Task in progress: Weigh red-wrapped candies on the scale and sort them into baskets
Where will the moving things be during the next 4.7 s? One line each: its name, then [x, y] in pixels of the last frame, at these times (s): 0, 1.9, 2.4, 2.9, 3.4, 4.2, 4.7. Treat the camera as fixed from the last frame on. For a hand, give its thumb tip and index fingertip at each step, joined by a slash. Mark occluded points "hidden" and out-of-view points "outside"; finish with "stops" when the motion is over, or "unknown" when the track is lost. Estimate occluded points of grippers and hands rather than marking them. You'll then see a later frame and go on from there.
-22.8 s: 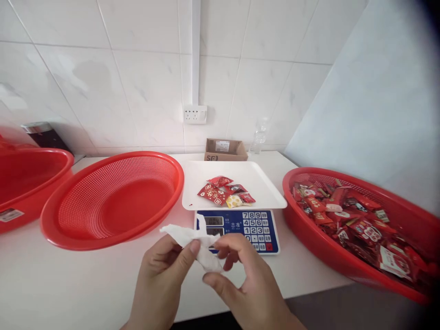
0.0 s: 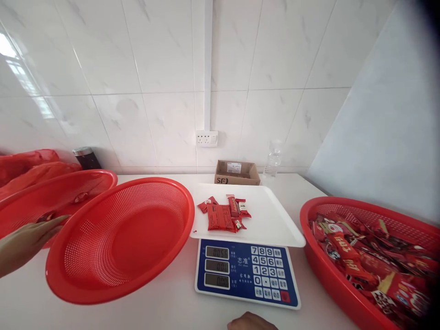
small red candy packet: [207, 204] [207, 204] [208, 204] [209, 203] [210, 203] [180, 206] [150, 209]
large square red candy packet: [220, 217] [220, 217] [224, 214] [229, 213] [226, 216] [229, 223] [225, 215]

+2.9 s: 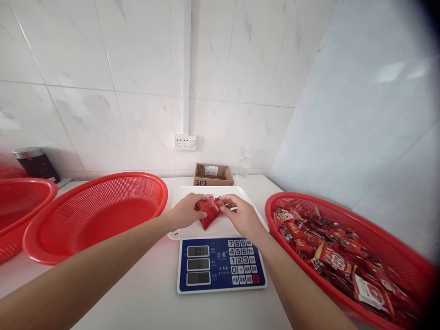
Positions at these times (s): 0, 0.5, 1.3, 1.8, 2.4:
small red candy packet: [189, 206] [191, 205] [161, 210] [129, 216] [129, 216]
large square red candy packet: [208, 214] [205, 217] [209, 222] [204, 216] [199, 211]
left hand: [204, 214]/[209, 199] [194, 208]/[193, 202] [215, 194]/[217, 205] [151, 191]/[150, 182] [201, 204]/[198, 205]
right hand: [222, 207]/[217, 201] [214, 223]/[206, 213] [209, 209]/[209, 207] [209, 215]/[209, 195] [215, 209]/[210, 203]

